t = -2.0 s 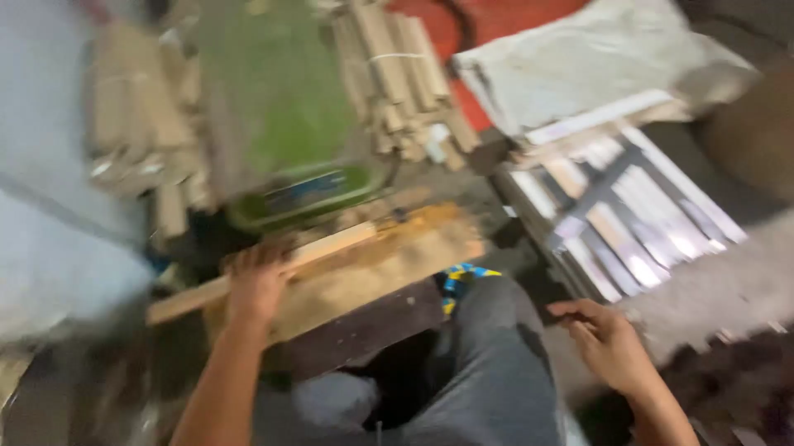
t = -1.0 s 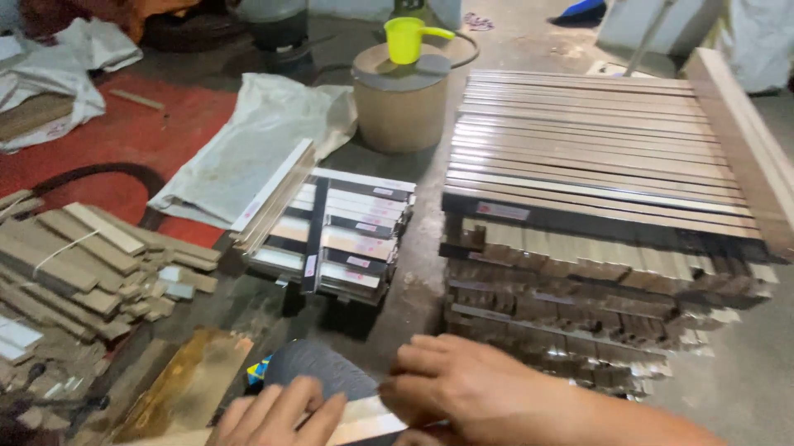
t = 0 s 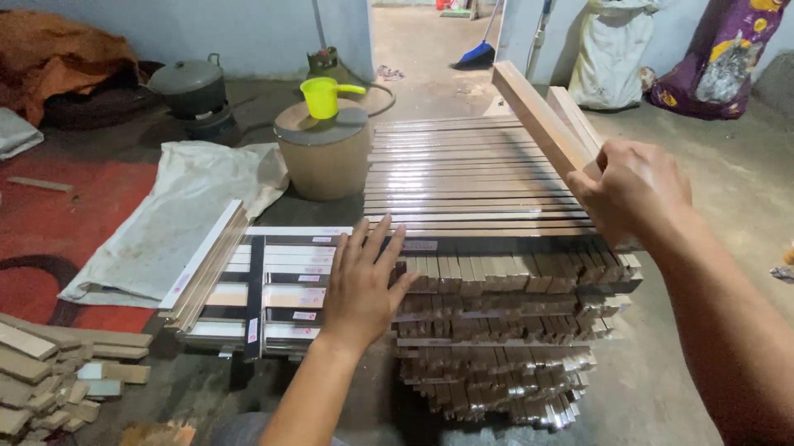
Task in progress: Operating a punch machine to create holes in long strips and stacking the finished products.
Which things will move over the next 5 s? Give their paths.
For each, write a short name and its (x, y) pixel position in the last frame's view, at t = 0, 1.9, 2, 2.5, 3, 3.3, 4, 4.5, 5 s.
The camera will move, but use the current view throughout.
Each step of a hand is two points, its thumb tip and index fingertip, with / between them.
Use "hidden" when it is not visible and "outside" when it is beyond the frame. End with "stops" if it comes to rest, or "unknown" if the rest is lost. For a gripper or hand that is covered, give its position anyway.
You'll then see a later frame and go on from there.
black strip with white label: (256, 295) (256, 295) (256, 295) (250, 288) (232, 309) (204, 327) outside outside outside
left hand: (419, 274)/(403, 230) (351, 296)/(334, 262) (311, 317)/(301, 294) (245, 384)/(251, 373) (220, 385)/(220, 380) (199, 438)/(199, 426) outside outside outside
right hand: (570, 169)/(601, 177) (426, 295)/(419, 276) (329, 353)/(321, 342) (253, 339)/(265, 353) (238, 355)/(242, 371) (216, 429)/(221, 438) (172, 415)/(187, 391) outside outside

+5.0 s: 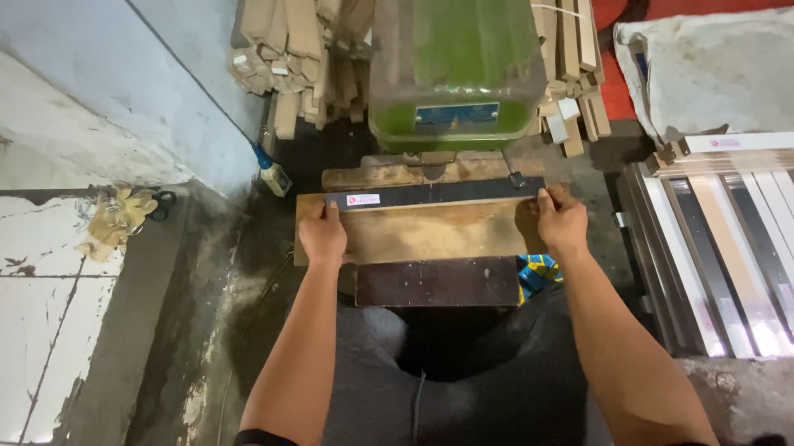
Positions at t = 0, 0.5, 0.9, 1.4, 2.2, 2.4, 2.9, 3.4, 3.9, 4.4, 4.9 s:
machine feed lever with black knobs: (516, 178) (516, 178) (516, 178) (516, 178) (516, 178) (516, 178) (516, 178) (508, 174) (532, 152) (531, 149) (553, 102)
left hand: (332, 204)/(329, 204) (334, 197)/(331, 198) (331, 196)/(326, 196) (331, 197)/(326, 196) (412, 206)/(407, 185) (415, 202)/(414, 188) (415, 200)/(411, 188) (406, 201)/(413, 186) stops
right hand: (547, 195)/(542, 195) (548, 191)/(542, 191) (549, 193)/(540, 190) (548, 193)/(543, 190) (549, 172)/(545, 176) (520, 184)/(513, 187) (488, 99)/(479, 104) (539, 41)/(533, 38) (537, 169)/(530, 149) (533, 167)/(528, 150) (553, 100)/(551, 85)

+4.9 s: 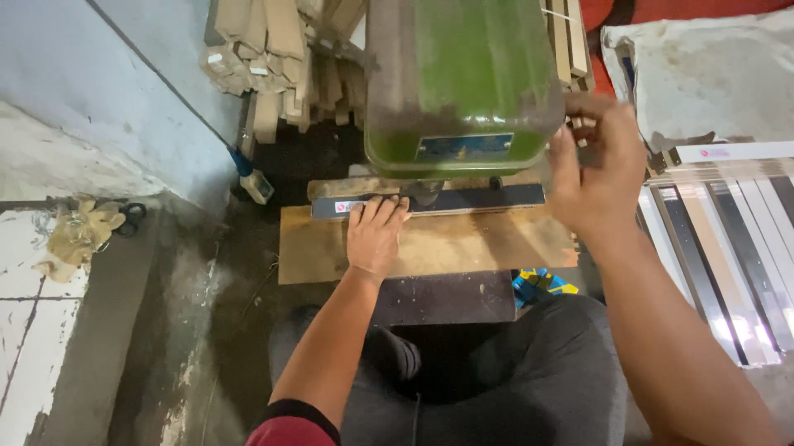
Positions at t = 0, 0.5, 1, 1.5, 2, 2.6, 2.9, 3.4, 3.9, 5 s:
black strip with white label: (428, 201) (429, 202) (428, 203) (427, 203) (427, 203) (475, 201) stops
machine feed lever with black knobs: (561, 124) (527, 188) (508, 195) (508, 195) (508, 195) (508, 195) (508, 195) (508, 195) (508, 195) (526, 193)
left hand: (400, 216)/(405, 202) (394, 217)/(404, 201) (405, 217)/(401, 202) (321, 213)/(314, 223) (321, 211)/(319, 225) (362, 211)/(363, 211) (365, 208)/(363, 210) (365, 206)/(366, 208) (374, 203)/(360, 196) (406, 212)/(408, 202)
right hand: (563, 125)/(561, 109) (539, 67)/(532, 51) (545, 191)/(536, 195) (545, 202)/(545, 213) (541, 200)/(540, 209) (589, 203)/(584, 210) (589, 200)/(581, 206) (588, 200)/(583, 204) (585, 193)/(586, 189) (524, 72)/(518, 55)

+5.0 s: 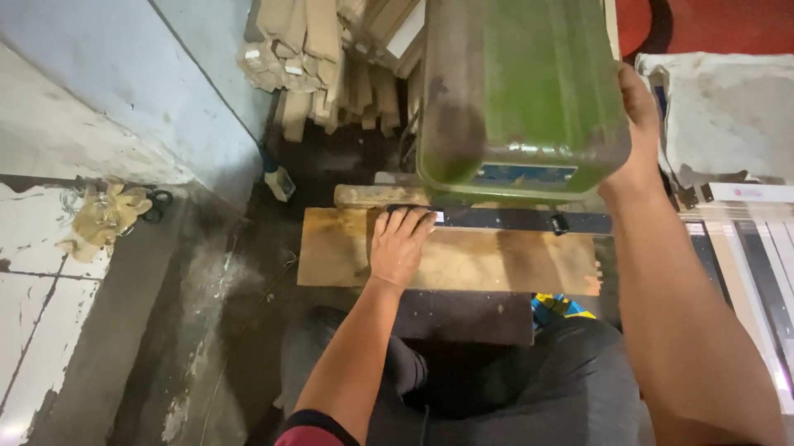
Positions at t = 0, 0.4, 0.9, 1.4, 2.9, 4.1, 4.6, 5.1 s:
black strip with white label: (502, 219) (495, 223) (499, 222) (500, 222) (499, 220) (546, 222) stops
machine feed lever with black knobs: (558, 223) (596, 190) (578, 207) (598, 192) (538, 224) (538, 224) (538, 224) hidden
left hand: (431, 229)/(434, 219) (431, 231)/(432, 220) (433, 231)/(432, 220) (431, 231)/(433, 221) (386, 213)/(382, 222) (430, 215)/(434, 220) stops
right hand: (575, 104)/(569, 87) (582, 216)/(596, 189) (574, 234)/(583, 213) (596, 201)/(597, 185) (615, 230)/(611, 237) (658, 233)/(651, 238) (574, 228)/(560, 222) (535, 137)/(518, 142)

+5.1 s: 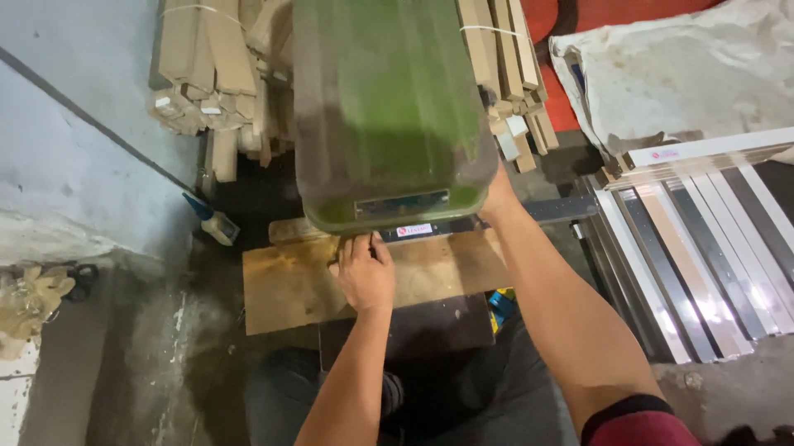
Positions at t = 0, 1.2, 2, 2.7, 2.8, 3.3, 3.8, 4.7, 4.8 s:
black strip with white label: (484, 219) (478, 222) (480, 223) (479, 221) (485, 222) (486, 224) (364, 250) (344, 239) (341, 242)
machine feed lever with black knobs: hidden (492, 208) (500, 144) (476, 228) stops
left hand: (372, 235)/(372, 244) (372, 239)/(371, 244) (375, 237)/(373, 247) (376, 237)/(373, 245) (376, 237)/(373, 244) (372, 239)/(369, 243) (241, 272)/(243, 274) (246, 262)/(224, 255) (303, 258)/(286, 248)
right hand: (454, 141)/(441, 148) (498, 226)/(491, 210) (503, 151)/(507, 143) (517, 222)/(495, 238) (558, 207)/(542, 206) (599, 218)/(596, 217) (477, 245)/(474, 241) (458, 233)/(461, 228) (463, 233)/(466, 231)

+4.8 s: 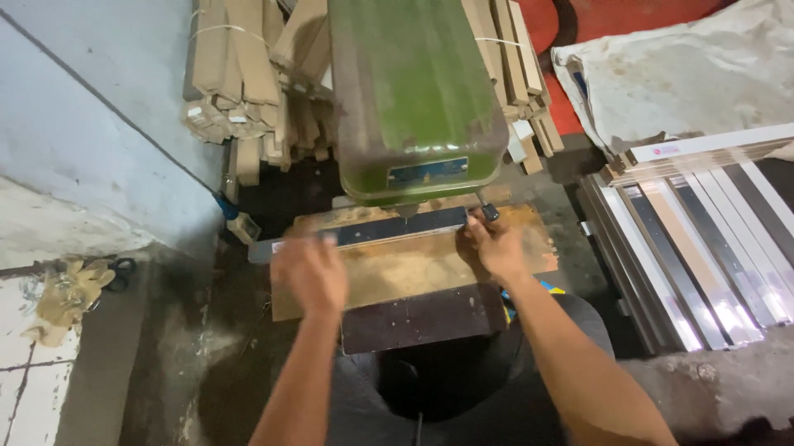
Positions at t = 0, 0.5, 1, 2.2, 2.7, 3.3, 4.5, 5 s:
black strip with white label: (360, 232) (359, 233) (360, 234) (360, 234) (360, 233) (361, 233) (360, 233) (326, 245)
machine feed lever with black knobs: (489, 211) (489, 211) (489, 211) (501, 187) (512, 167) (489, 212) stops
left hand: (326, 245)/(310, 236) (396, 237)/(393, 227) (396, 236)/(393, 228) (397, 238)/(390, 226) (395, 237)/(392, 227) (389, 238)/(391, 225) (264, 245)/(242, 253) (222, 263)/(224, 270)
right hand: (474, 222)/(477, 221) (492, 210)/(485, 228) (435, 113)/(432, 130) (508, 210)/(500, 187) (509, 174)/(508, 167) (495, 89)/(490, 80) (472, 224)/(467, 226) (434, 232)/(432, 235)

